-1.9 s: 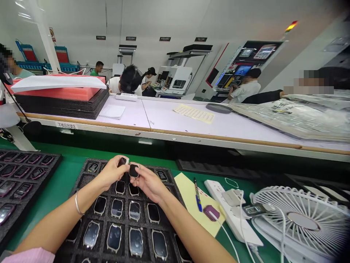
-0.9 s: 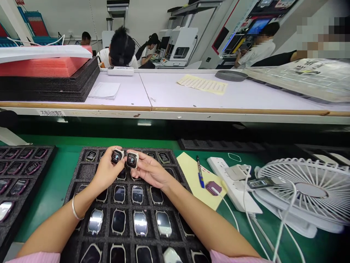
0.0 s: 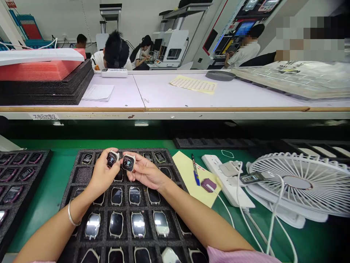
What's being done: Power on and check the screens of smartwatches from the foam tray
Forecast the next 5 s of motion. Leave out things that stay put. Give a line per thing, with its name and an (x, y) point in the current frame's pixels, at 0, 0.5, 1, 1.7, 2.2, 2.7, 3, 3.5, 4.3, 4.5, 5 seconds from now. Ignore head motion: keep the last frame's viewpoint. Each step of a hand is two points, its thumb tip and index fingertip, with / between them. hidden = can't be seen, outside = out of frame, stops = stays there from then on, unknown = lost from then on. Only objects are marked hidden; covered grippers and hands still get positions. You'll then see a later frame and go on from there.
silver square smartwatch: (112, 159) (113, 158) (112, 159) (113, 160) (113, 160) (115, 156) (117, 157) (120, 158) (120, 160) stops
silver square smartwatch: (129, 163) (129, 163) (129, 163) (130, 164) (130, 164) (131, 155) (131, 155) (132, 157) (133, 158) stops
left hand: (119, 161)/(117, 151) (119, 162)/(117, 151) (118, 162)/(117, 151) (121, 162)/(118, 152) (122, 162)/(119, 151) (119, 155)/(115, 146) (116, 151)/(116, 146) (121, 160)/(119, 150) (124, 161)/(119, 154) (123, 161)/(119, 154) (121, 156)/(120, 154)
right hand: (134, 166)/(124, 154) (135, 167)/(124, 154) (135, 166)/(125, 154) (135, 166)/(124, 156) (136, 166)/(125, 155) (134, 155)/(128, 148) (135, 154)/(128, 148) (133, 160)/(130, 150) (132, 163)/(130, 152) (132, 164)/(130, 152) (133, 156)/(130, 153)

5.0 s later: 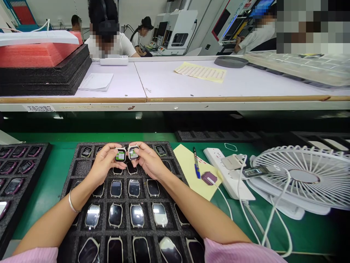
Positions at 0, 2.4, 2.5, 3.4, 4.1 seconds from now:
silver square smartwatch: (120, 155) hidden hidden (114, 121) (111, 119)
silver square smartwatch: (133, 153) hidden hidden (143, 121) (142, 118)

